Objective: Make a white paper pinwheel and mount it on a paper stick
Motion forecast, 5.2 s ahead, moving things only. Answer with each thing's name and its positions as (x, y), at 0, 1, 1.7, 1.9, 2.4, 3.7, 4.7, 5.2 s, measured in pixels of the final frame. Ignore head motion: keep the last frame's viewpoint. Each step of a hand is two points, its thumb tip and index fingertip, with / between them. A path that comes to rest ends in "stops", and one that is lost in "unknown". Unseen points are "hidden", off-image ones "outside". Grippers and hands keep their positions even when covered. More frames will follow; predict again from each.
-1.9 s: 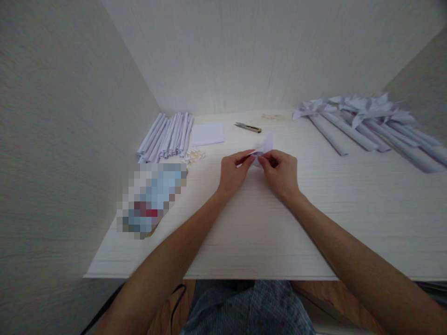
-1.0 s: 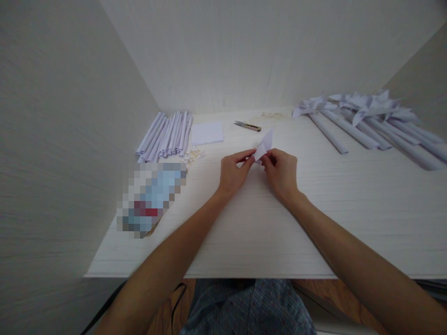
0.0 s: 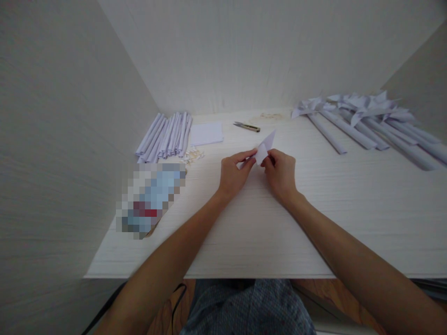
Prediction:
left hand: (255, 159)/(260, 150) (254, 157)/(255, 148) (253, 156)/(255, 148) (251, 155)/(254, 148) (250, 156)/(253, 148) (253, 158)/(257, 151) (252, 157)/(252, 150) (249, 156)/(251, 150)

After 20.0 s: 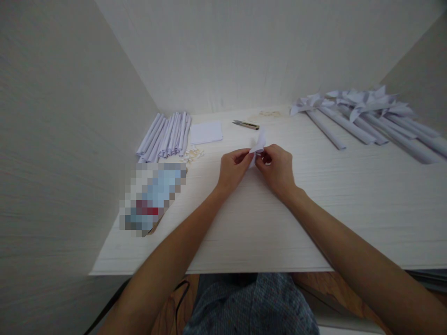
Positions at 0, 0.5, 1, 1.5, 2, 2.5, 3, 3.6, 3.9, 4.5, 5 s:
white paper pinwheel head: (257, 147) (259, 146) (258, 147) (258, 149) (258, 149) (254, 144) (257, 149) (260, 148) (261, 149) (263, 147) (272, 140)
left hand: (254, 154)/(258, 150) (254, 153)/(258, 152) (252, 152)/(256, 151) (254, 153)/(258, 152) (253, 153)/(257, 151) (251, 149)/(252, 153) (250, 150)/(252, 151) (247, 146)/(251, 147) (254, 158)/(255, 143) (255, 156)/(256, 145) (243, 152)/(246, 145)
right hand: (260, 157)/(257, 162) (258, 154)/(257, 162) (256, 154)/(256, 160) (259, 155)/(257, 163) (257, 153)/(255, 162) (256, 151)/(266, 142) (257, 153)/(257, 152) (258, 149)/(260, 149) (261, 143)/(262, 149) (262, 143)/(264, 147) (271, 136)/(274, 142)

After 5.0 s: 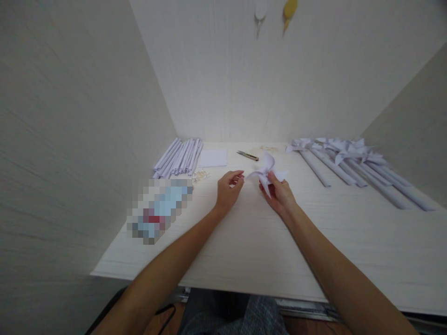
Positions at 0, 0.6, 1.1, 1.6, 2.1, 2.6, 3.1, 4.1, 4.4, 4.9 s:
rolled white paper stick: hidden hidden hidden hidden (236, 170) (247, 194) (243, 198) (242, 206) (233, 208) (229, 214)
left hand: (242, 179)/(245, 173) (226, 155)/(230, 151) (197, 157)/(193, 153) unknown

